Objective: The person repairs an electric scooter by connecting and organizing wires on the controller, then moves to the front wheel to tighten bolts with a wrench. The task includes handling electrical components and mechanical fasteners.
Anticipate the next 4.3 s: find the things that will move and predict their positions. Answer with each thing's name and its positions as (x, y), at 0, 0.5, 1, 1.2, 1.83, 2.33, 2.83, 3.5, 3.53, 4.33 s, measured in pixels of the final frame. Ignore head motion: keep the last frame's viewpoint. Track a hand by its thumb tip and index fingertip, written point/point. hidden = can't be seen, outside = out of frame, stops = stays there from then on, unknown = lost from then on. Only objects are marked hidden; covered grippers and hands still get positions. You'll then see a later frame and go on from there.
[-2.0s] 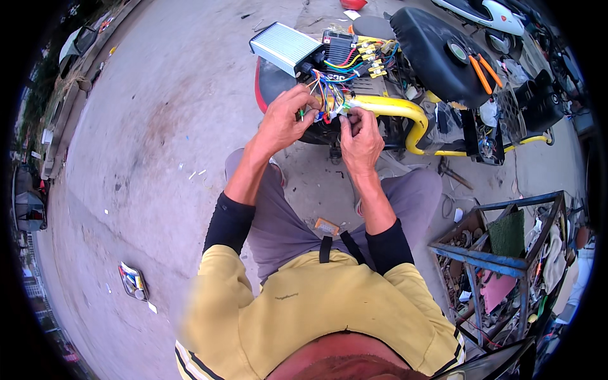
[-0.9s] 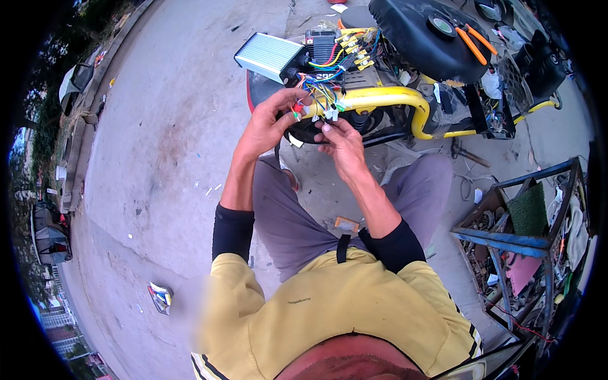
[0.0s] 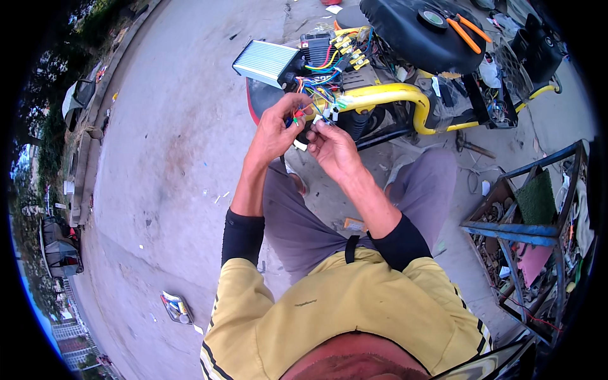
left hand: (301, 119)/(310, 102) (308, 125)/(316, 112) (309, 126)/(309, 116) (310, 128)/(308, 118) (310, 128)/(307, 118) (314, 124)/(314, 103) (260, 144)/(259, 127) (252, 352)/(251, 350) (263, 328)/(264, 332) (308, 110)/(312, 103)
right hand: (320, 123)/(317, 121) (317, 128)/(319, 120) (321, 127)/(322, 117) (323, 126)/(322, 118) (330, 127)/(333, 119) (327, 130)/(331, 121) (323, 133)/(327, 128) (326, 132)/(330, 127) (328, 133)/(332, 127) (328, 123)/(325, 118)

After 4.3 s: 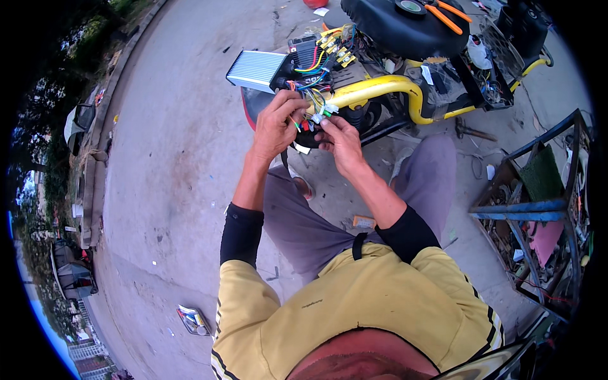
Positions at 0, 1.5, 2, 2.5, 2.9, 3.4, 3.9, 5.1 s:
left hand: (302, 112)/(305, 104) (314, 113)/(311, 107) (309, 107)/(306, 103) (308, 106)/(307, 102) (308, 106)/(305, 102) (307, 107)/(305, 103) (309, 109)/(306, 103) (317, 121)/(305, 110)
right hand: (323, 122)/(320, 118) (328, 112)/(326, 104) (333, 124)/(333, 119) (328, 119)/(326, 117) (341, 112)/(337, 107) (340, 113)/(341, 105) (338, 119)/(340, 110) (331, 116)/(334, 106)

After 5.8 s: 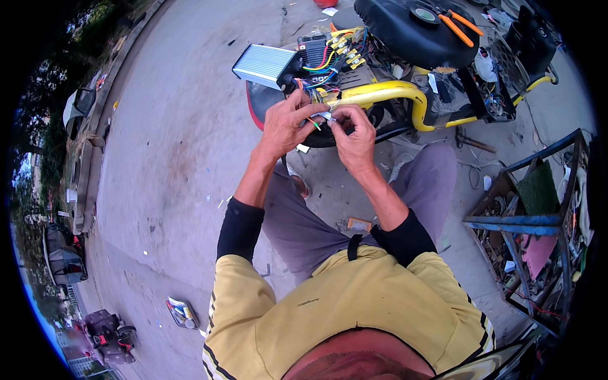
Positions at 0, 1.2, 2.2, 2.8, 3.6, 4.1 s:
left hand: (320, 121)/(323, 108) (311, 120)/(309, 108) (311, 120)/(310, 110) (311, 121)/(310, 109) (300, 82)/(310, 71) (316, 44)/(313, 40)
right hand: (331, 121)/(336, 115) (334, 119)/(337, 112) (332, 115)/(339, 106) (334, 115)/(340, 105) (363, 77)/(370, 65) (368, 51)/(372, 48)

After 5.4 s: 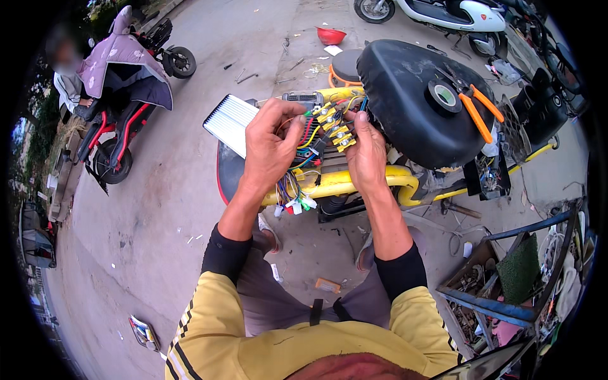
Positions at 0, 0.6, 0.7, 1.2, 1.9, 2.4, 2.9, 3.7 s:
left hand: (301, 119)/(301, 114) (308, 120)/(307, 113) (309, 120)/(308, 114) (312, 122)/(311, 114) (310, 121)/(312, 112) (313, 118)/(315, 110) stops

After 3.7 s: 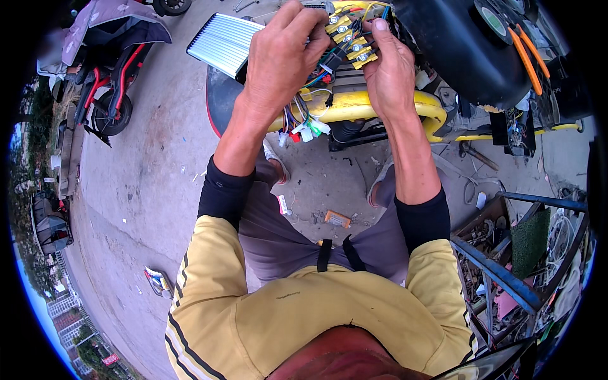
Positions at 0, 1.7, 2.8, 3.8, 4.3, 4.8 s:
left hand: (324, 28)/(325, 19) (323, 28)/(324, 18) (323, 30)/(322, 20) (334, 41)/(328, 23) (325, 35)/(323, 23) (317, 34)/(322, 21)

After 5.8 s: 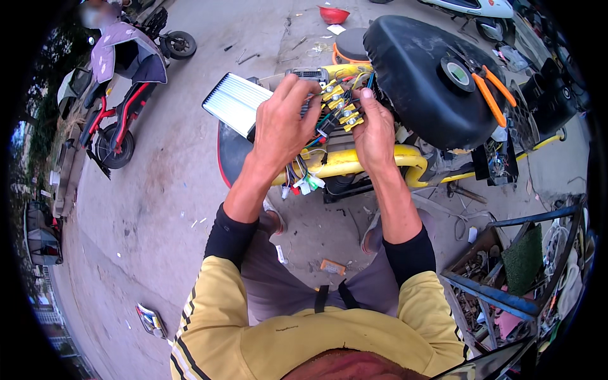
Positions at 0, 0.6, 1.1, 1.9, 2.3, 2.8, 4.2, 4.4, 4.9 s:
left hand: (316, 100)/(315, 92) (318, 97)/(316, 92) (320, 96)/(320, 91) (320, 95)/(319, 91) (320, 95)/(318, 92) (319, 94)/(318, 91) (261, 104)/(255, 97) (250, 148)/(248, 136) (297, 202)/(299, 188)

